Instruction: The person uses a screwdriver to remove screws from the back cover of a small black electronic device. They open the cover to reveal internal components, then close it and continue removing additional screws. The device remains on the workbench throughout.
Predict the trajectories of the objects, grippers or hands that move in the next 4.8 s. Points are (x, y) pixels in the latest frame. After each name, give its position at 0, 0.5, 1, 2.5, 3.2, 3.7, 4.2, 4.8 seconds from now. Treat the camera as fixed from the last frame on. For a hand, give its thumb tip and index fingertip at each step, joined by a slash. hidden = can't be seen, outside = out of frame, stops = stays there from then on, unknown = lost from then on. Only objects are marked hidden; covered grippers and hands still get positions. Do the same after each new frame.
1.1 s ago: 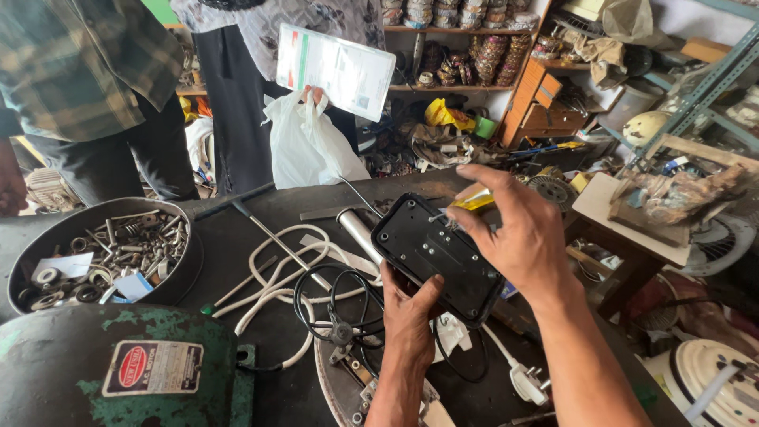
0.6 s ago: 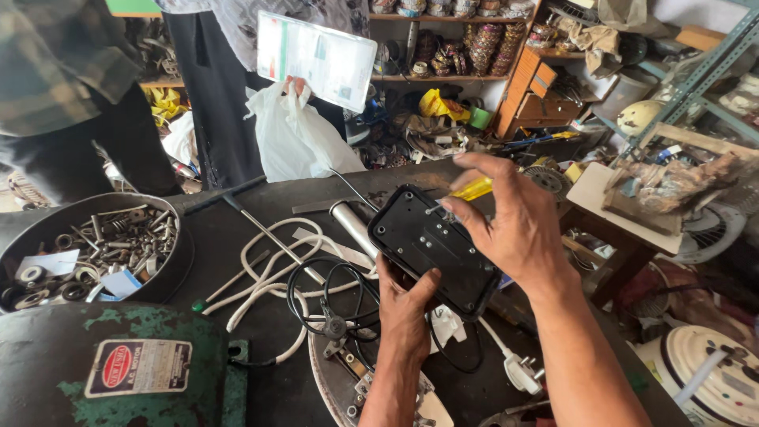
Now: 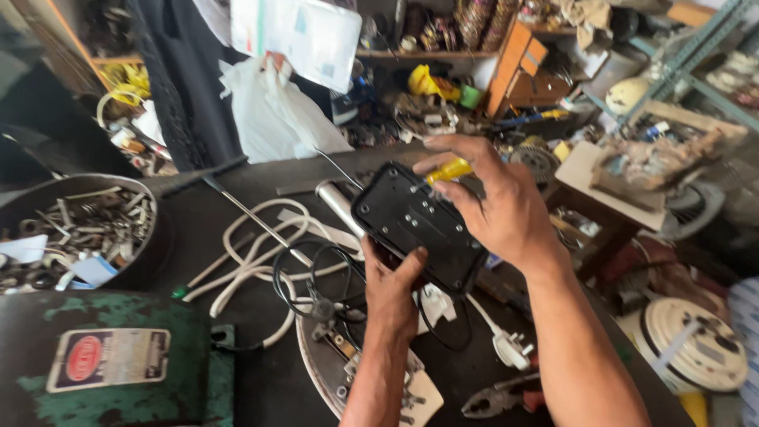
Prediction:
black electric device with cord: (420, 227) (415, 225) (381, 218) (455, 274) (331, 243) (306, 231) (345, 210) (332, 124)
yellow-handled screwdriver: (447, 172) (466, 182) (512, 283) (409, 365) stops
left hand: (423, 252)/(392, 219) (424, 254)/(390, 214) (376, 252)/(364, 216) (437, 334)/(434, 253) (283, 250)/(311, 225) (305, 244)/(334, 226) (320, 227)/(349, 205) (336, 232)/(347, 211)
right hand: (435, 185)/(438, 138) (436, 176)/(460, 139) (508, 269)/(524, 249) (388, 293)/(390, 264) (426, 188)/(415, 174) (344, 243)/(327, 162) (383, 169)/(367, 138) (354, 88)/(373, 72)

